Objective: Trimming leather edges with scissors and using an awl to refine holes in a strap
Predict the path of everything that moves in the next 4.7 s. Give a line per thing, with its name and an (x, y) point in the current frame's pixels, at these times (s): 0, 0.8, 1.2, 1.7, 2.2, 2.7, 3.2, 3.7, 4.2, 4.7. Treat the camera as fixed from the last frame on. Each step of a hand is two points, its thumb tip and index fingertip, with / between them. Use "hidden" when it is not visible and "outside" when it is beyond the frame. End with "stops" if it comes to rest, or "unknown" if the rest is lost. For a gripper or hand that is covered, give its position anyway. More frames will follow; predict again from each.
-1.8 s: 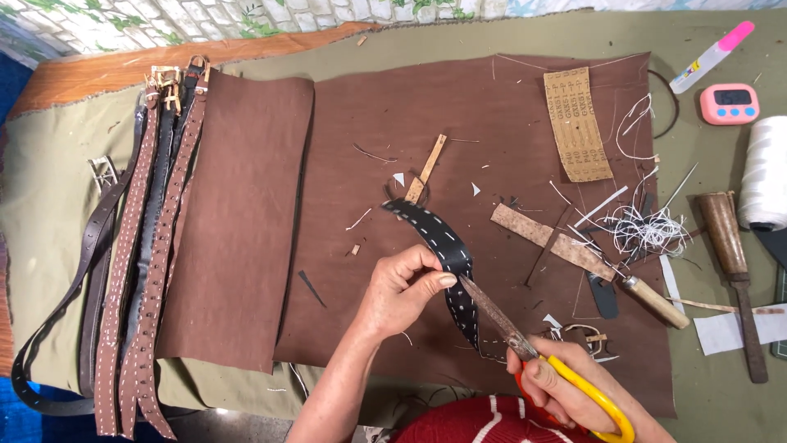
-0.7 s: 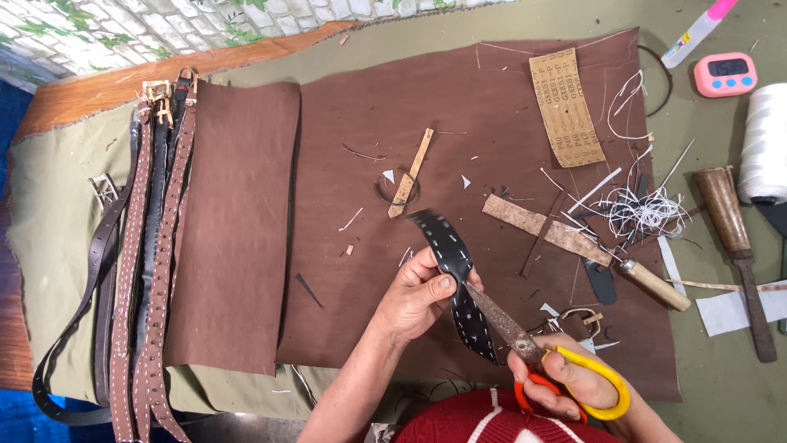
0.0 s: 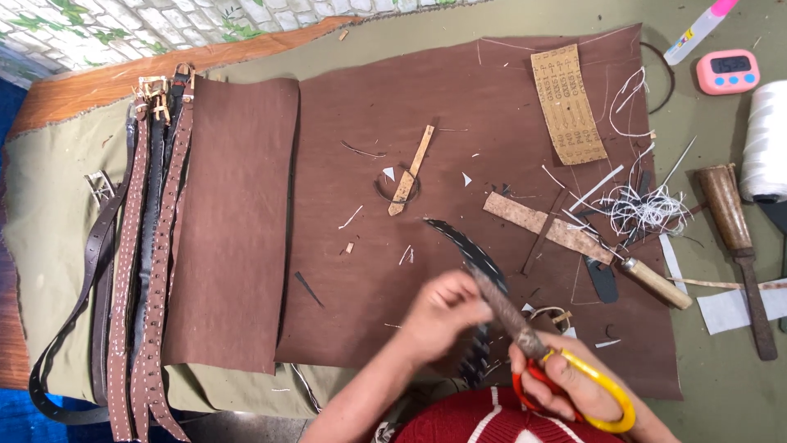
black and brown stitched leather strap: (482, 314) (469, 304) (471, 306) (469, 310) (472, 309) (469, 316) (461, 315) (462, 319) (473, 319) (477, 321)
scissors with yellow and red handles: (531, 345) (529, 322) (517, 309) (513, 299) (505, 298) (503, 285) (507, 285) (513, 285) (580, 246) (516, 294)
left hand: (491, 311)/(477, 303) (453, 268)/(452, 258) (453, 270)/(447, 262) (453, 272)/(445, 272) (452, 269)/(440, 273) (447, 266)/(433, 269) (449, 259)/(449, 262) (456, 271)/(451, 271) (452, 265)/(455, 263) (460, 269)/(467, 258)
right hand: (552, 362)/(517, 375) (513, 362)/(529, 306) (496, 349)/(521, 288) (494, 332)/(517, 274) (501, 316)/(508, 276) (513, 295)/(514, 271) (489, 311)/(506, 266) (502, 298)/(518, 270) (569, 267)/(548, 248) (483, 332)/(493, 302)

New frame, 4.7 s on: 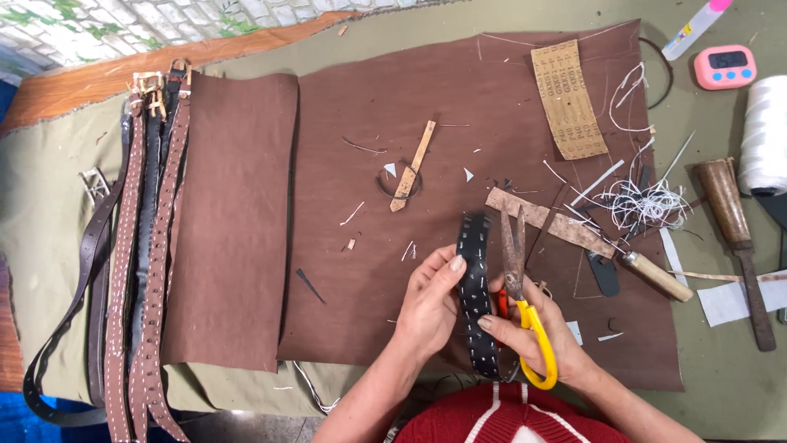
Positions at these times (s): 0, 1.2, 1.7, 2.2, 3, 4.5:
black and brown stitched leather strap: (477, 314) (441, 298) (430, 291) (428, 296) (447, 297) (470, 308)
scissors with yellow and red handles: (515, 287) (561, 288) (544, 327) (531, 345) (522, 332) (529, 335)
left hand: (461, 262)/(467, 252) (429, 254)/(432, 241) (439, 279)/(442, 257) (424, 281)/(439, 269) (451, 259)/(453, 257) (474, 285)/(468, 257)
right hand: (483, 325)/(492, 295) (529, 310)/(534, 291) (524, 359)/(518, 328) (521, 381)/(509, 351) (518, 365)/(503, 345) (525, 365)/(504, 342)

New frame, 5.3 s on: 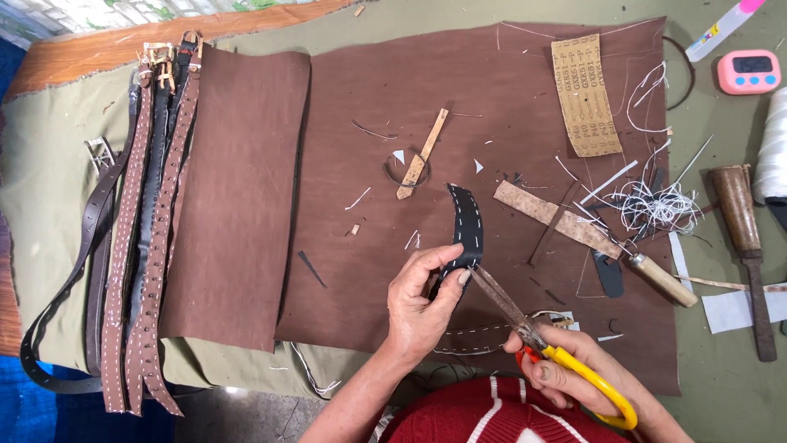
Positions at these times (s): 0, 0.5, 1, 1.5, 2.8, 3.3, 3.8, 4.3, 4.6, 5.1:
black and brown stitched leather strap: (445, 276) (440, 278) (450, 297) (451, 292) (436, 267) (435, 269) (440, 264) (452, 272) stops
scissors with yellow and red handles: (531, 337) (527, 336) (520, 327) (512, 321) (506, 314) (511, 326) (506, 312) (516, 292) (582, 291) (578, 283)
left hand: (464, 273)/(458, 249) (460, 274)/(458, 252) (456, 268)/(438, 225) (453, 264)/(447, 244) (445, 261)/(449, 242) (443, 266)/(446, 244) (448, 264)/(437, 238) (456, 228)/(446, 211) (451, 224)/(443, 209) (455, 229)/(445, 210)
right hand: (531, 367)/(509, 351) (530, 363)/(506, 351) (518, 351)/(501, 342) (510, 343)/(496, 337) (532, 322)/(503, 350) (498, 342)/(523, 341) (499, 328)/(491, 327) (496, 311)/(500, 306) (553, 313)/(570, 281) (620, 321)/(625, 299)

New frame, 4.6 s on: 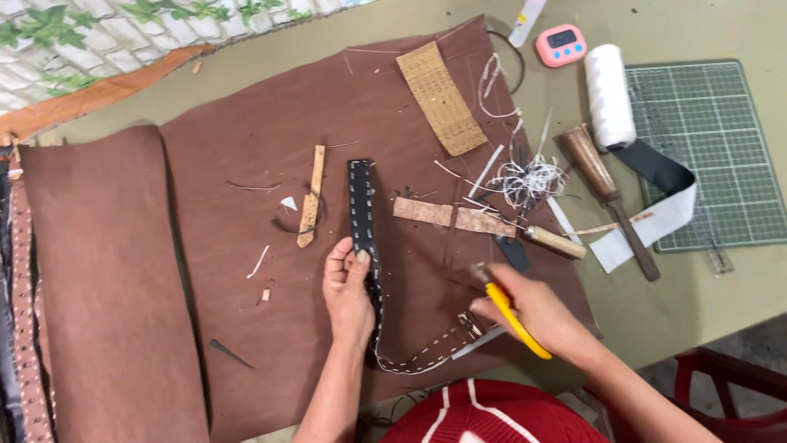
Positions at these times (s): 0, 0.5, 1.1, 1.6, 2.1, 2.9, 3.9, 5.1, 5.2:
black and brown stitched leather strap: (375, 293) (378, 298) (385, 294) (382, 303) (381, 306) (379, 278) (370, 334) stops
awl with light wooden handle: (547, 239) (547, 239) (556, 244) (459, 278) (443, 273) (398, 266) (352, 273) (378, 256) (380, 258)
chisel with thick dark wooden handle: (605, 185) (605, 185) (605, 185) (605, 185) (605, 185) (605, 185) (399, 274) (576, 195) (559, 199)
left hand: (361, 255)/(349, 242) (367, 258)/(352, 242) (376, 263)/(364, 247) (380, 266)/(368, 254) (380, 267)/(366, 254) (394, 269)/(389, 247) (370, 266)/(376, 256) (386, 262)/(375, 244) (385, 264)/(376, 245)
right hand: (476, 309)/(482, 273) (533, 292)/(532, 270) (556, 266)/(561, 240) (461, 294)/(456, 266) (443, 288)/(438, 264) (405, 266)/(402, 240) (415, 293)/(389, 246) (578, 201)/(591, 178) (561, 205)/(570, 179)

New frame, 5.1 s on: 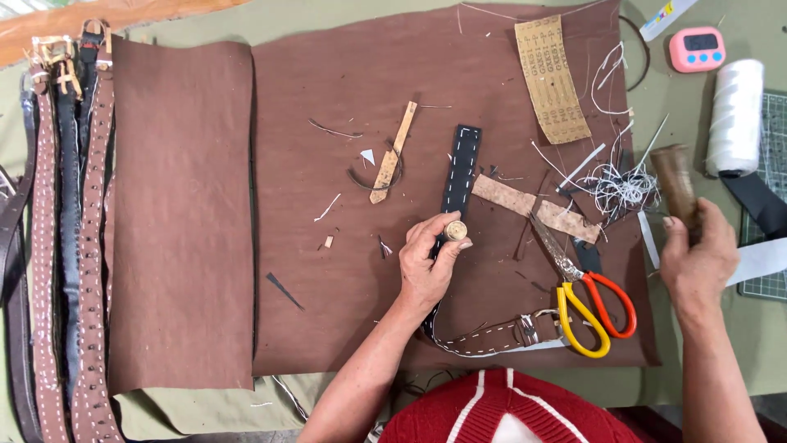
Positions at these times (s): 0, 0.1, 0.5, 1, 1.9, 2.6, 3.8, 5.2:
black and brown stitched leather strap: (433, 308) (433, 308) (444, 289) (443, 280) (424, 284) (425, 285) (436, 285) (441, 286)
awl with light wooden handle: (455, 231) (458, 234) (477, 257) (512, 270) (526, 259) (526, 260) (531, 253) (523, 254)
left hand: (463, 240)/(456, 219) (462, 241)/(457, 220) (475, 256)/(471, 223) (447, 229)/(446, 219) (430, 246)/(439, 229) (437, 252)/(446, 235) (441, 245)/(444, 251) (449, 241)/(434, 230)
right hand: (675, 221)/(699, 200) (658, 222)/(679, 196) (481, 279)/(473, 253) (521, 295)/(517, 284) (557, 267)/(555, 252) (557, 267)/(554, 253) (565, 251)/(552, 244) (546, 256)/(547, 245)

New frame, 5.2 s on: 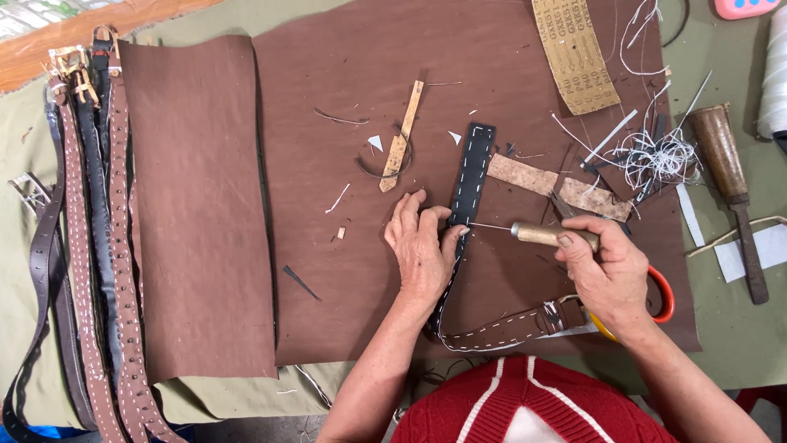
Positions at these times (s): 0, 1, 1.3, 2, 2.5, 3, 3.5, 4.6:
black and brown stitched leather strap: (453, 273) (443, 286) (455, 297) (434, 310) (434, 310) (434, 310) (450, 279) (421, 280)
awl with light wooden handle: (541, 235) (515, 231) (482, 248) (451, 218) (434, 243) (466, 227) (517, 253) (543, 280)
chisel with thick dark wooden handle: (732, 183) (732, 183) (732, 183) (697, 171) (533, 249) (657, 173) (651, 191) (651, 191)
left hand: (462, 225)/(445, 214) (478, 234)/(464, 212) (484, 256)/(470, 219) (465, 229)/(450, 209) (459, 235)/(462, 216) (465, 232)/(459, 210) (462, 226)/(458, 197) (426, 223)/(429, 219)
right hand: (566, 236)/(568, 224) (527, 239)/(534, 221) (470, 259)/(482, 234) (676, 194)/(710, 157) (531, 268)/(520, 219) (639, 200)/(659, 163) (494, 261)/(491, 235) (527, 296)/(539, 267)

